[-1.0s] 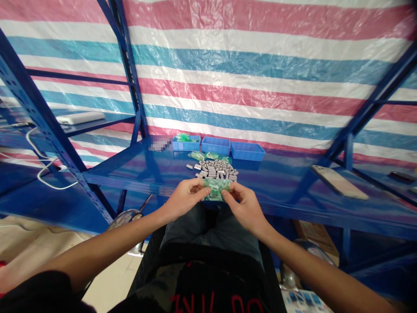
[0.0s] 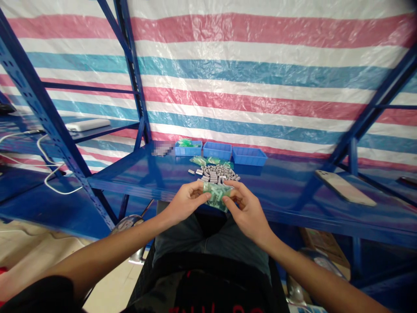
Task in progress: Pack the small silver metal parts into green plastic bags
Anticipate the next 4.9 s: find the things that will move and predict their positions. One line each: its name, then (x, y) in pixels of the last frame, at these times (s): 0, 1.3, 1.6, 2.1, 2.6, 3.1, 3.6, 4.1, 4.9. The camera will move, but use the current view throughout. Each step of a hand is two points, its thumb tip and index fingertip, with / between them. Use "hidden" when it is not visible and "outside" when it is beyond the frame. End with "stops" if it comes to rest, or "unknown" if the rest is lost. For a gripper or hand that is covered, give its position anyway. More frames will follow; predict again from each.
right hand: (225, 196)/(223, 183) (227, 188)/(225, 179) (236, 177)/(235, 173) (233, 175)/(232, 174) (221, 199)/(221, 173) (206, 197)/(213, 174) (209, 191)/(215, 172) (225, 187)/(226, 186) (230, 192)/(231, 181)

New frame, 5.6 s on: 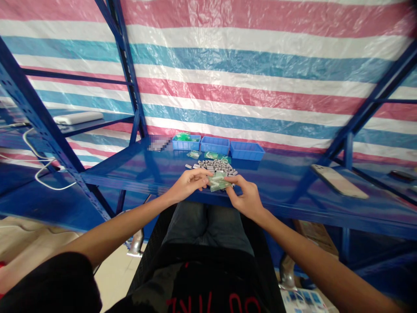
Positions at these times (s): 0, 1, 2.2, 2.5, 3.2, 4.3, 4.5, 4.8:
small green plastic bag: hidden (223, 164) (277, 148) (269, 148) (240, 145) (224, 161) (224, 161) (220, 160)
left hand: (210, 180)/(213, 176) (202, 164)/(203, 166) (183, 145)/(184, 146) (192, 152)/(193, 154) (189, 155)/(190, 158) (193, 158)/(195, 160) (193, 158)/(195, 160) (198, 160)/(200, 160)
right hand: (227, 185)/(223, 181) (228, 166)/(229, 167) (274, 149)/(272, 151) (270, 154)/(271, 152) (246, 149)/(246, 150) (232, 163)/(228, 161) (232, 162)/(230, 161) (229, 164)/(228, 166)

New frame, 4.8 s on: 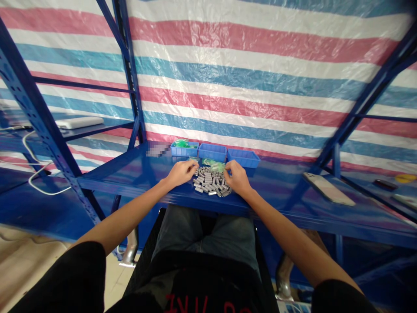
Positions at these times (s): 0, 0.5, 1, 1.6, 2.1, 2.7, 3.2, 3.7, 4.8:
small green plastic bag: (218, 167) (210, 166) (211, 166) (212, 167) (213, 167) (213, 167) (211, 170) (211, 166) (210, 166)
left hand: (197, 166)/(199, 167) (204, 165)/(203, 158) (209, 170)/(207, 171) (210, 171)/(205, 175) (210, 170)/(208, 176) (211, 172)/(209, 174) (204, 168)/(210, 166) (210, 170)/(209, 165) (209, 169)/(203, 169)
right hand: (227, 171)/(226, 172) (221, 168)/(221, 163) (216, 172)/(218, 175) (215, 172)/(214, 173) (216, 170)/(214, 173) (216, 172)/(215, 175) (219, 174)/(210, 169) (214, 174)/(216, 171) (219, 172)/(217, 168)

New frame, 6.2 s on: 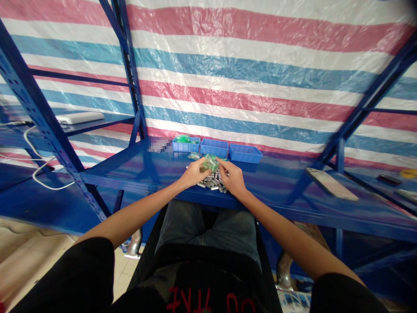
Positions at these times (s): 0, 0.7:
right hand: (221, 167)/(215, 159) (225, 171)/(225, 178)

